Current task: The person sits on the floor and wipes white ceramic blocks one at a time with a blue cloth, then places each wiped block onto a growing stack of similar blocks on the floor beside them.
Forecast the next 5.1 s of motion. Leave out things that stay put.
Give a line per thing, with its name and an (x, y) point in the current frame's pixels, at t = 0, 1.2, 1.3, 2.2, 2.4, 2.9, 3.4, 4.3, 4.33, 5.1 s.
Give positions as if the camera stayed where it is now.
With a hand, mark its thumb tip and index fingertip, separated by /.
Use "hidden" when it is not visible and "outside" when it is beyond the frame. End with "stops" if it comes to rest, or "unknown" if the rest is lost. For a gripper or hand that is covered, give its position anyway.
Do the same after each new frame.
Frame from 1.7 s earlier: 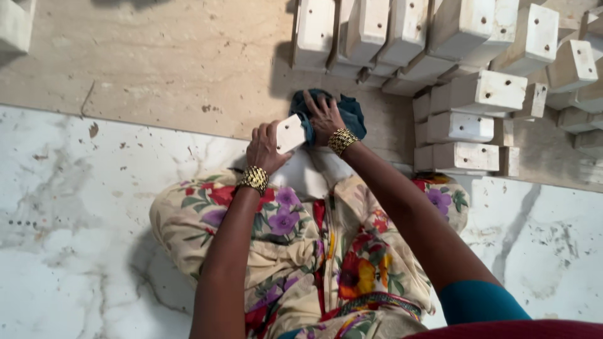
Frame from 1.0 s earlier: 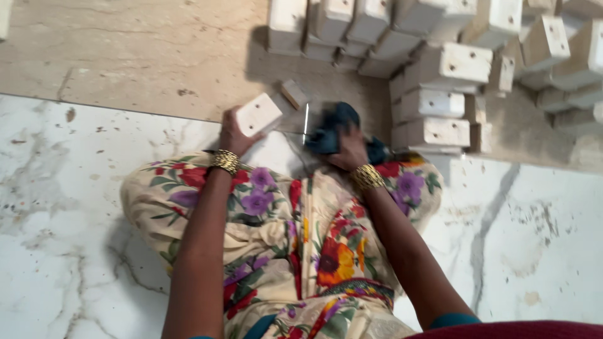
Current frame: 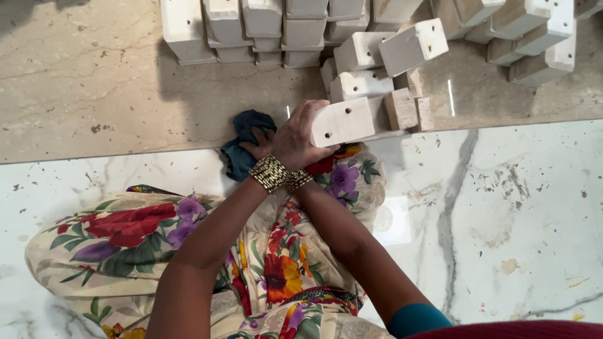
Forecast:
white block with two holes: (353, 121) (390, 88) (390, 88) (390, 88) (390, 88) (385, 87) (385, 72) (382, 68) stops
stained white block with two holes: (413, 47) (412, 22) (388, 24) (365, 42) (378, 42) (377, 43) (368, 32) stops
left hand: (337, 148)/(327, 101) (403, 54)/(391, 5) (377, 60)/(369, 3) (355, 68)/(307, 46) (376, 60)/(330, 28) (413, 90)/(428, 77) (407, 88)/(407, 60) (293, 76)/(289, 68) (273, 71)/(267, 62) (211, 11)/outside
right hand: (256, 174)/(239, 140) (241, 168)/(226, 139) (240, 169)/(225, 142) (254, 179)/(232, 152) (253, 180)/(232, 151) (256, 181)/(235, 151) (253, 180)/(236, 150) (248, 173)/(232, 146) (249, 174)/(235, 147) (252, 182)/(233, 150)

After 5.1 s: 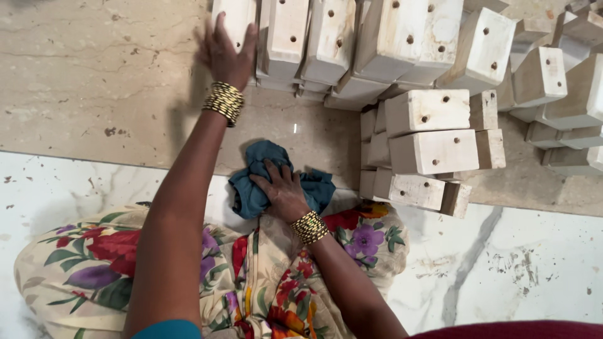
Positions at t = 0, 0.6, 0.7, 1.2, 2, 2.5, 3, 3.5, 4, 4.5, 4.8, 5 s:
blue cloth: (271, 177) (271, 177) (271, 177) (271, 177) (271, 177) (277, 176) (291, 149) (285, 194) (246, 138) (301, 184) (295, 172) (288, 169)
white block with two holes: (286, 36) (278, 6) (263, 19) (248, 25) (140, 103) (163, 147) (179, 161) (198, 159) (190, 161) (159, 143) (128, 122) (134, 95)
left hand: (261, 30)/(221, 1) (298, 17)/outside (276, 16)/outside (263, 31)/(231, 23) (152, 121)/(119, 104) (159, 179)/(134, 140) (182, 175)/(164, 140) (205, 172)/(187, 136) (213, 171)/(191, 134) (177, 155)/(133, 136) (158, 149)/(108, 126) (163, 122)/(113, 96)
right hand: (263, 211)/(251, 175) (267, 200)/(254, 168) (269, 199)/(258, 166) (269, 199)/(257, 167) (271, 199)/(258, 167) (279, 199)/(269, 164) (305, 157)/(296, 127) (297, 202)/(281, 182) (240, 155)/(236, 129) (305, 198)/(294, 169) (289, 189)/(282, 158) (287, 194)/(279, 161)

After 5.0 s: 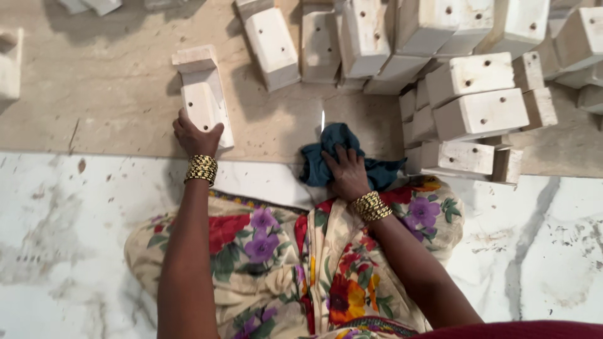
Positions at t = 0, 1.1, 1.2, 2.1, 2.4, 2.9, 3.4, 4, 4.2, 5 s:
blue cloth: (341, 154) (341, 154) (341, 154) (341, 154) (341, 154) (339, 154) (296, 124) (341, 143) (366, 141) (336, 151)
white block with two holes: (202, 101) (230, 24) (224, 22) (216, 36) stops
narrow stained white block: (365, 38) (365, 38) (365, 38) (365, 38) (347, 34) (271, 152) (277, 158) (291, 157) (281, 145) (212, 44)
wide white block with two holes: (272, 45) (266, 39) (258, 39) stops
left hand: (220, 125)/(181, 106) (266, 90)/(258, 43) (253, 90)/(249, 43) (346, 25)/(319, 9) (358, 56)/(315, 8) (280, 176)/(253, 128) (286, 173)/(263, 136) (289, 179)/(275, 141) (288, 168)/(264, 137) (227, 70)/(183, 47)
right hand: (333, 183)/(324, 152) (328, 185)/(317, 153) (328, 185)/(316, 153) (320, 184)/(309, 153) (323, 176)/(313, 146) (330, 171)/(321, 145) (293, 134)/(273, 121) (343, 143)/(338, 128) (364, 149)/(368, 129) (335, 172)/(320, 150)

